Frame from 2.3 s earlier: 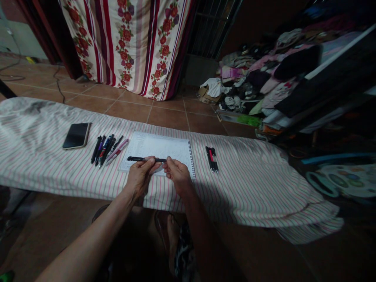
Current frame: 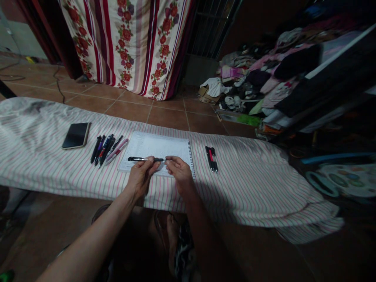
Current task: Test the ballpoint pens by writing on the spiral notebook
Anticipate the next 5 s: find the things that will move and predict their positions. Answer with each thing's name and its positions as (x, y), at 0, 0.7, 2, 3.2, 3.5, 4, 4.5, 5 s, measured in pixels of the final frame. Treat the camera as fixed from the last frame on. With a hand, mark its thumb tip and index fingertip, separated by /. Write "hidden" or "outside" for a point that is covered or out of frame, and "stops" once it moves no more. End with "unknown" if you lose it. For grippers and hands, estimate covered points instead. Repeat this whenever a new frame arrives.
black pen barrel: (146, 159) (147, 160) (147, 160) (149, 169) (148, 171) (146, 170) stops
left hand: (153, 159)/(152, 161) (155, 159)/(154, 160) (154, 161)/(154, 159) (161, 170)/(164, 159) (161, 170)/(164, 160) (160, 169)/(164, 162) (161, 166)/(162, 165) (161, 166)/(161, 166)

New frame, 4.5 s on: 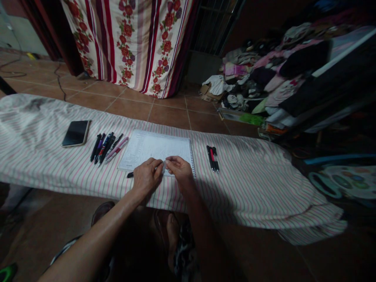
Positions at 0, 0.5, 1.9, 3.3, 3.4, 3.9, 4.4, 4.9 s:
right hand: (165, 160)/(167, 160) (167, 159)/(169, 159) (178, 164)/(176, 161) (165, 163)/(165, 164) (166, 163)/(166, 164) (170, 161)/(169, 161) stops

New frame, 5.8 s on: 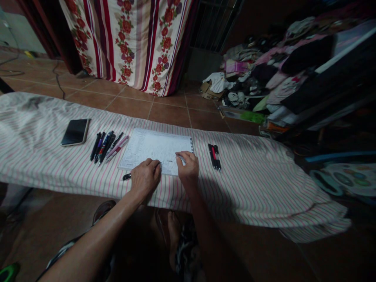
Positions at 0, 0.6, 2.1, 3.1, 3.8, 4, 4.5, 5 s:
thin ink refill: hidden hidden (168, 162) (168, 149) (156, 155) stops
right hand: (178, 157)/(176, 154) (166, 161)/(165, 159) (177, 159)/(177, 160) (178, 152)/(178, 152) (163, 165)/(161, 165) (162, 166)/(161, 164) (166, 164)/(162, 160) (158, 165)/(156, 163)

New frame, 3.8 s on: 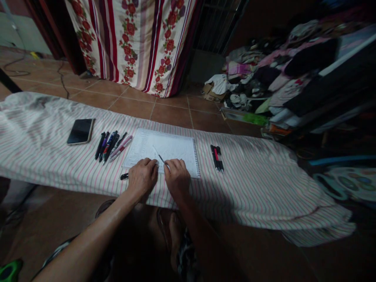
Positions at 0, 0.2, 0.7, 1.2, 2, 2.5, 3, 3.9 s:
black pen barrel: (138, 171) (138, 171) (140, 171) (144, 170) (146, 169) (149, 167) stops
right hand: (166, 165)/(164, 165) (165, 166)/(164, 164) (169, 164)/(165, 160) (162, 165)/(159, 163) (164, 164)/(162, 162) (166, 161)/(165, 161) (167, 161)/(166, 160) (172, 158)/(173, 157)

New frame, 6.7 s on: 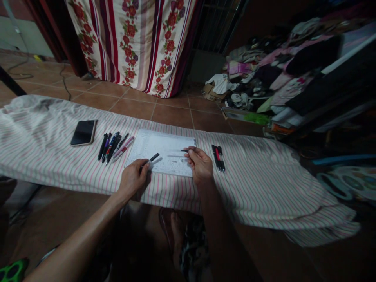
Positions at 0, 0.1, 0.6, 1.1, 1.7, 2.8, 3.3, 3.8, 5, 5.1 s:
thin ink refill: (179, 150) (181, 151) (181, 154) (179, 154) (179, 154) (161, 162) (158, 164) stops
left hand: (148, 165)/(148, 162) (148, 165)/(150, 162) (151, 167)/(153, 165) (152, 168)/(154, 166) (152, 168)/(154, 166) (155, 169)/(157, 167) (156, 168)/(157, 165) stops
right hand: (188, 150)/(190, 149) (190, 150)/(192, 146) (191, 149)/(193, 146) (188, 150)/(189, 147) (188, 150)/(188, 147) (171, 156)/(169, 156) (169, 156)/(167, 154) (187, 154)/(185, 151) (174, 162)/(172, 162) (174, 162)/(173, 162)

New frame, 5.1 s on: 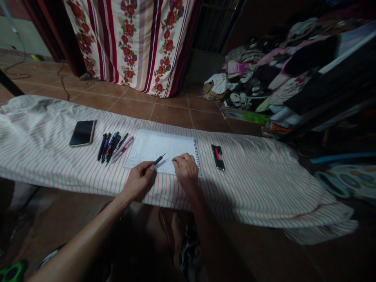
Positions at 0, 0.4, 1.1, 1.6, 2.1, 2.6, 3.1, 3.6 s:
black pen barrel: (149, 168) (149, 168) (150, 169) (152, 171) (148, 173) (148, 172) (149, 172) (151, 176)
thin ink refill: (155, 162) (155, 163) (156, 163) (159, 166) (180, 155) (181, 158) stops
left hand: (154, 168)/(155, 163) (154, 168)/(155, 163) (154, 169)/(155, 164) (157, 171)/(158, 167) (154, 172)/(154, 169) (153, 172)/(154, 169) (155, 171)/(155, 168) (159, 174)/(163, 173)
right hand: (174, 162)/(173, 162) (174, 162)/(173, 161) (176, 162)/(174, 161) (169, 158)/(168, 160) (190, 151)/(191, 153) (191, 154)/(192, 157) (189, 157)/(189, 160) (165, 165)/(165, 168)

